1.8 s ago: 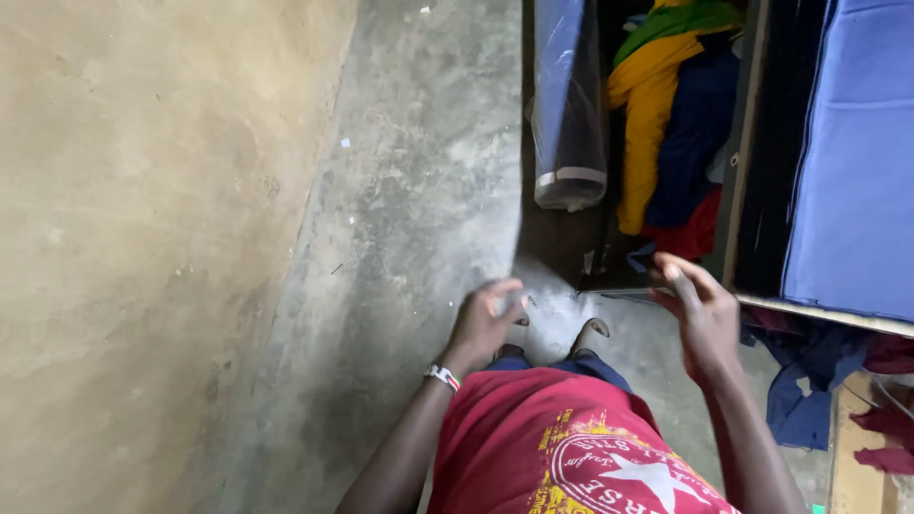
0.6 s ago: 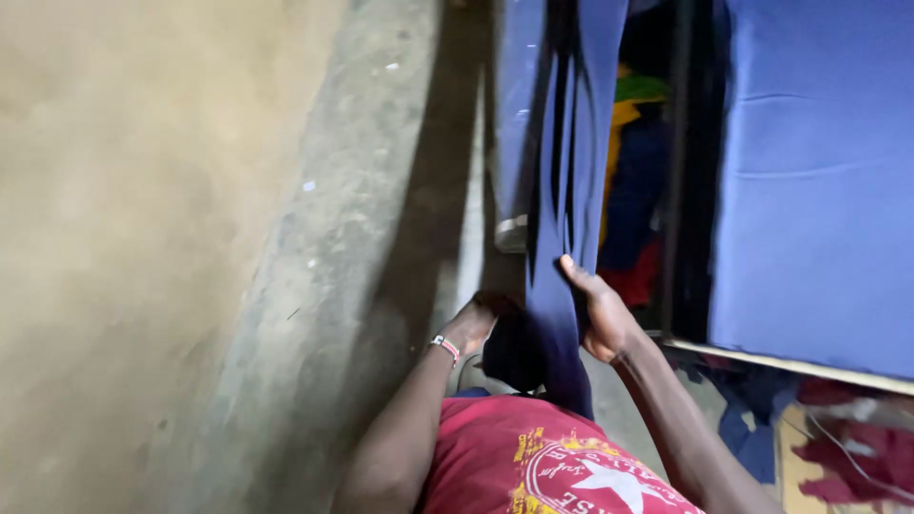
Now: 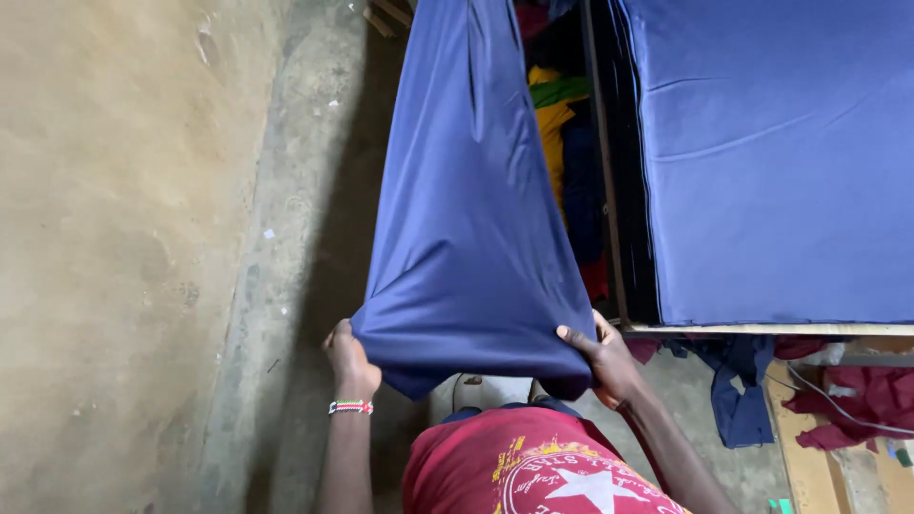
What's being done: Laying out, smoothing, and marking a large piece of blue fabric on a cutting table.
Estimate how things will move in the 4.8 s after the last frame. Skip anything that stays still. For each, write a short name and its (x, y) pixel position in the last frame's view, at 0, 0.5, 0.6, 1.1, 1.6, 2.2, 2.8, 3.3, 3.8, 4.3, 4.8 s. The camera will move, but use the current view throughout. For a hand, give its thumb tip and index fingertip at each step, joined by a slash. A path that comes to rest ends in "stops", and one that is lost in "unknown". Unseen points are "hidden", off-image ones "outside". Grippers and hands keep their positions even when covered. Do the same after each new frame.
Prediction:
large blue fabric sheet: (468, 214) (484, 165) (493, 161) (511, 174) (474, 135) (504, 164) (482, 179) (470, 202) (491, 214) (465, 209) (481, 224)
left hand: (355, 316)/(356, 318) (493, 262)/(476, 254) (491, 260)/(472, 250) (467, 228)/(469, 238) (497, 236)/(489, 236) (494, 296)/(488, 290) (490, 304)/(485, 295) (332, 336)/(337, 332) (339, 328)/(344, 321) (466, 291)/(464, 246) (473, 274)/(480, 286)
right hand: (551, 328)/(559, 310) (492, 335)/(489, 320) (491, 344)/(485, 328) (510, 345)/(498, 333) (495, 355)/(485, 352) (506, 320)/(508, 320) (506, 288)/(502, 296) (604, 262)/(596, 269) (657, 252)/(640, 267) (503, 301)/(487, 286) (547, 342)/(539, 336)

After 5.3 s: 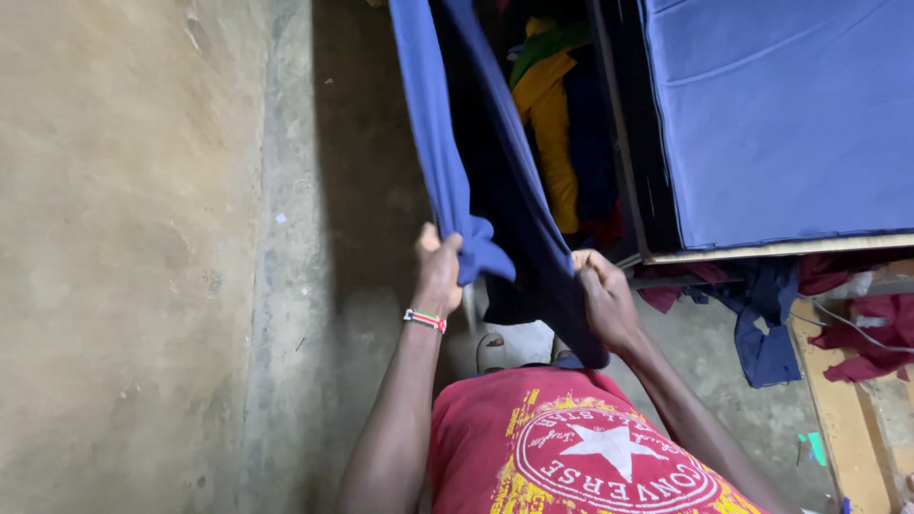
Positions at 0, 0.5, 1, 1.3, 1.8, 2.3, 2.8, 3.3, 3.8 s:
large blue fabric sheet: (486, 157) (477, 158) (484, 170) (490, 182) (489, 185) (487, 177) (485, 173) (486, 168) (484, 161)
left hand: (460, 242)/(456, 229) (479, 253)/(487, 258) (516, 254)/(518, 272) (512, 259)/(516, 277) (500, 258)/(505, 274) (519, 271)/(515, 287) (521, 286)/(517, 302) (516, 284)/(520, 299) (515, 274)/(519, 297)
right hand: (586, 269)/(571, 275) (510, 259)/(516, 267) (531, 251)/(532, 250) (524, 257)/(529, 259) (512, 298)/(518, 285) (519, 309)/(529, 292) (522, 305)/(528, 307) (529, 300)/(529, 290) (524, 291)/(523, 280)

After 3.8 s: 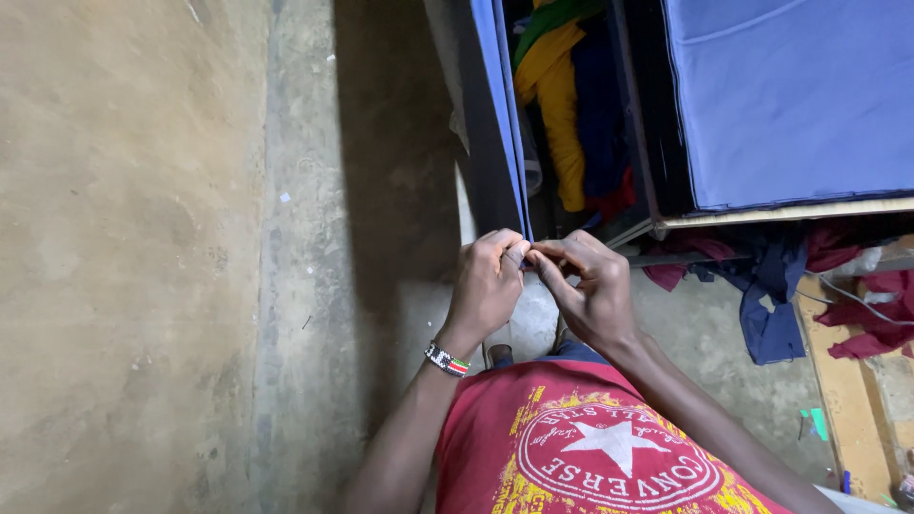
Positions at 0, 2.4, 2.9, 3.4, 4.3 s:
large blue fabric sheet: (493, 121) hidden outside outside outside
right hand: (533, 254)/(532, 243) (502, 66)/(481, 108) (425, 79)/(408, 90) (710, 39)/(728, 73) outside

